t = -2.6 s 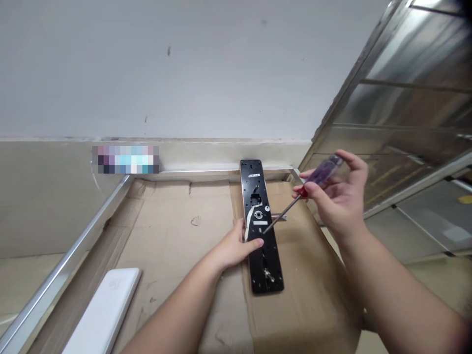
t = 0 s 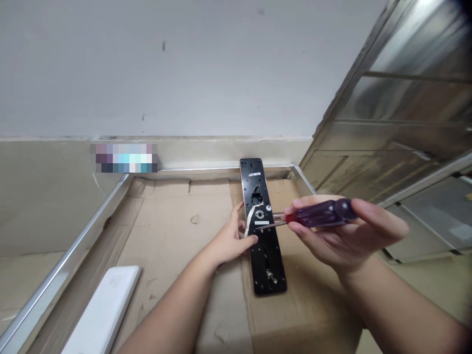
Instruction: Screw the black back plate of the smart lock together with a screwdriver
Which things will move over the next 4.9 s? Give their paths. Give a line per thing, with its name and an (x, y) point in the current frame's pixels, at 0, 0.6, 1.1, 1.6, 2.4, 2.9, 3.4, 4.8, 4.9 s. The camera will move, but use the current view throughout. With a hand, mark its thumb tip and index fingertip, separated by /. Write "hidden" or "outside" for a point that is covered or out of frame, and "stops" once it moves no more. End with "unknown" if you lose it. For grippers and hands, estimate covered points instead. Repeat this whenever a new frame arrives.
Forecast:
black lock back plate: (262, 223) (262, 223) (262, 223) (262, 223) (264, 225) (267, 230) (270, 236) stops
smart lock body with white cable: (262, 223) (262, 223) (262, 223) (262, 223) (264, 225) (267, 230) (270, 236) stops
purple-handled screwdriver: (288, 219) (286, 220) (285, 222) (286, 226) (307, 224) (306, 227) (311, 225) (329, 227) (325, 226)
right hand: (290, 227)/(320, 202) (290, 230)/(297, 205) (286, 231)/(295, 209) (292, 241)/(329, 218) (363, 214)/(313, 201) (336, 198)/(303, 232) (395, 207)/(317, 216) (366, 199)/(320, 246) (378, 212)/(328, 217)

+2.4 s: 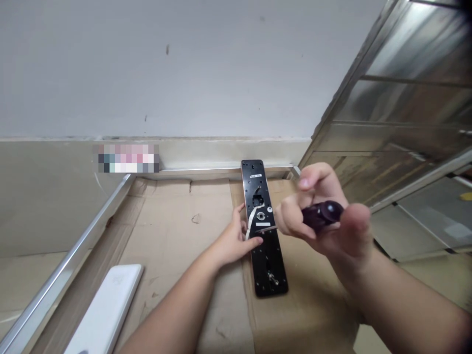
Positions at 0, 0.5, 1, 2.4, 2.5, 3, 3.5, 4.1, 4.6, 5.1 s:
black lock back plate: (263, 224) (266, 229) (270, 235) stops
smart lock body with white cable: (263, 224) (266, 229) (270, 235) stops
purple-handled screwdriver: (304, 218) (304, 222) (309, 222) (325, 223) (322, 222) (321, 223) (317, 216) (331, 222) (327, 236) (312, 213)
right hand: (355, 210)/(310, 200) (331, 196)/(301, 227) (382, 203)/(314, 213) (357, 197)/(316, 240) (368, 208)/(323, 213) (368, 198)/(322, 218) (391, 185)/(326, 209) (350, 190)/(320, 247) (337, 196)/(314, 260) (380, 136)/(359, 205)

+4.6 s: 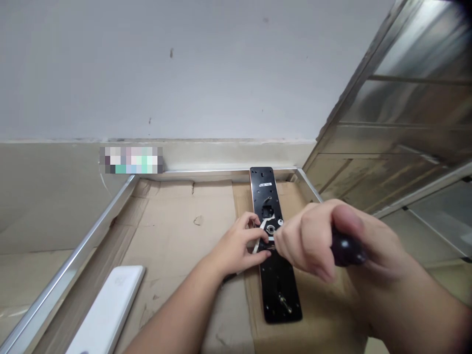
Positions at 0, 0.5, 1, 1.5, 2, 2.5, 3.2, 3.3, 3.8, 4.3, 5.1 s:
black lock back plate: (273, 239) (273, 239) (274, 239) (273, 239) (273, 239) (276, 248) (286, 276) stops
smart lock body with white cable: (273, 239) (273, 239) (274, 239) (273, 239) (273, 239) (276, 248) (286, 276) stops
purple-handled screwdriver: (336, 247) (319, 220) (331, 208) (317, 191) (292, 212) (296, 214) (317, 184) (340, 183) (305, 145) (293, 144) (294, 147)
small black screw: hidden hidden (266, 239) hidden hidden hidden (217, 218) stops
right hand: (347, 203)/(322, 273) (394, 139)/(371, 213) (407, 131)/(387, 190) (328, 148)/(330, 162) (271, 191)/(271, 188) (263, 208)/(267, 209) (292, 183)/(304, 187) (338, 137)/(340, 154) (308, 128)/(323, 96) (298, 132)/(318, 83) (298, 134)/(335, 94)

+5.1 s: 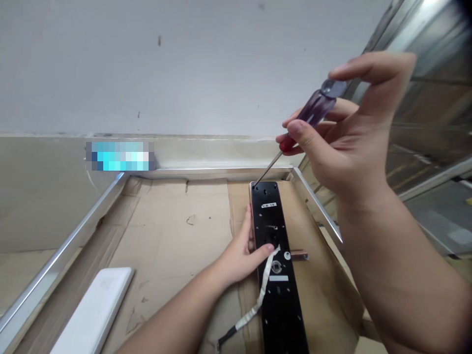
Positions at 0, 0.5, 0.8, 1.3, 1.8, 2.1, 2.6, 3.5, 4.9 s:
purple-handled screwdriver: (288, 145) (288, 142) (287, 143) (287, 145) (281, 151) (295, 143) (310, 149) (304, 147) (305, 148)
left hand: (273, 247)/(247, 207) (272, 247)/(247, 206) (273, 247)/(248, 206) (274, 247)/(248, 207) (275, 251)/(266, 220) stops
right hand: (292, 131)/(332, 86) (292, 131)/(334, 83) (291, 131)/(330, 87) (287, 137)/(327, 92) (300, 132)/(325, 92) (348, 93)/(332, 81) (427, 36)/(329, 114) (404, 65)/(352, 104) (420, 56)/(352, 108)

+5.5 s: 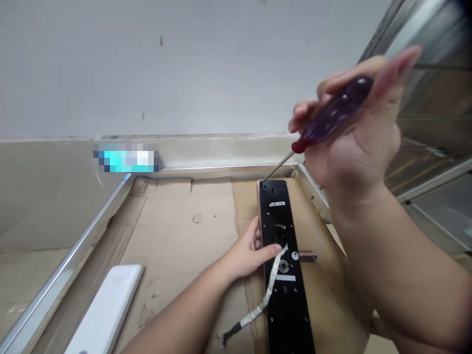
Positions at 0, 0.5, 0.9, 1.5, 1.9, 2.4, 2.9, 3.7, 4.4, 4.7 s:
purple-handled screwdriver: (301, 145) (300, 143) (307, 145) (337, 131) (319, 146) (319, 152) (310, 206) hidden hidden hidden
small black screw: hidden hidden hidden (273, 178) (254, 207) (235, 207) (231, 211) (224, 217) stops
left hand: (283, 249)/(273, 218) (283, 248)/(274, 218) (282, 248)/(274, 218) (282, 249)/(274, 219) (249, 213)/(247, 204) (236, 212)/(237, 210) (213, 218)/(217, 214) (216, 223)/(212, 215) (217, 215)/(219, 216) (229, 209)/(228, 208)
right hand: (462, 12)/(342, 95) (433, 21)/(343, 89) (389, 47)/(364, 92) (450, 29)/(397, 81) (451, 4)/(360, 101) (435, 6)/(367, 97) (296, 189)/(300, 172) (282, 206)/(277, 196) (288, 184)/(286, 186) (287, 246)/(280, 219)

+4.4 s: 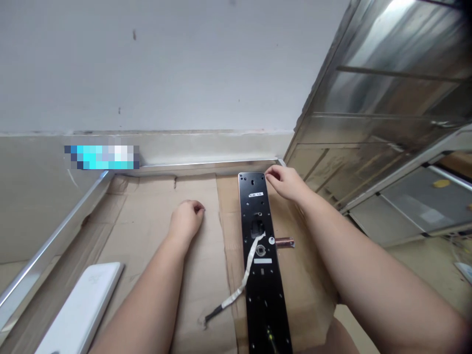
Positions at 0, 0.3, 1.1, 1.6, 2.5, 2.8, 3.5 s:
black lock back plate: (263, 261) (263, 261) (254, 240) (252, 237) (252, 233) (231, 221) (186, 215)
smart lock body with white cable: (263, 261) (263, 261) (254, 240) (252, 237) (255, 240) (257, 241) (252, 241)
left hand: (200, 211)/(203, 211) (211, 203)/(211, 203) (243, 223)/(246, 208) (239, 218)/(237, 198) (240, 219)/(238, 214) (220, 203)/(216, 196) (183, 193)/(186, 189)
right hand: (267, 178)/(265, 179) (261, 231)/(256, 208) (250, 202)/(248, 202) (249, 198)/(246, 197) (257, 188)/(259, 182) (251, 207)/(246, 184) (262, 202)/(263, 203)

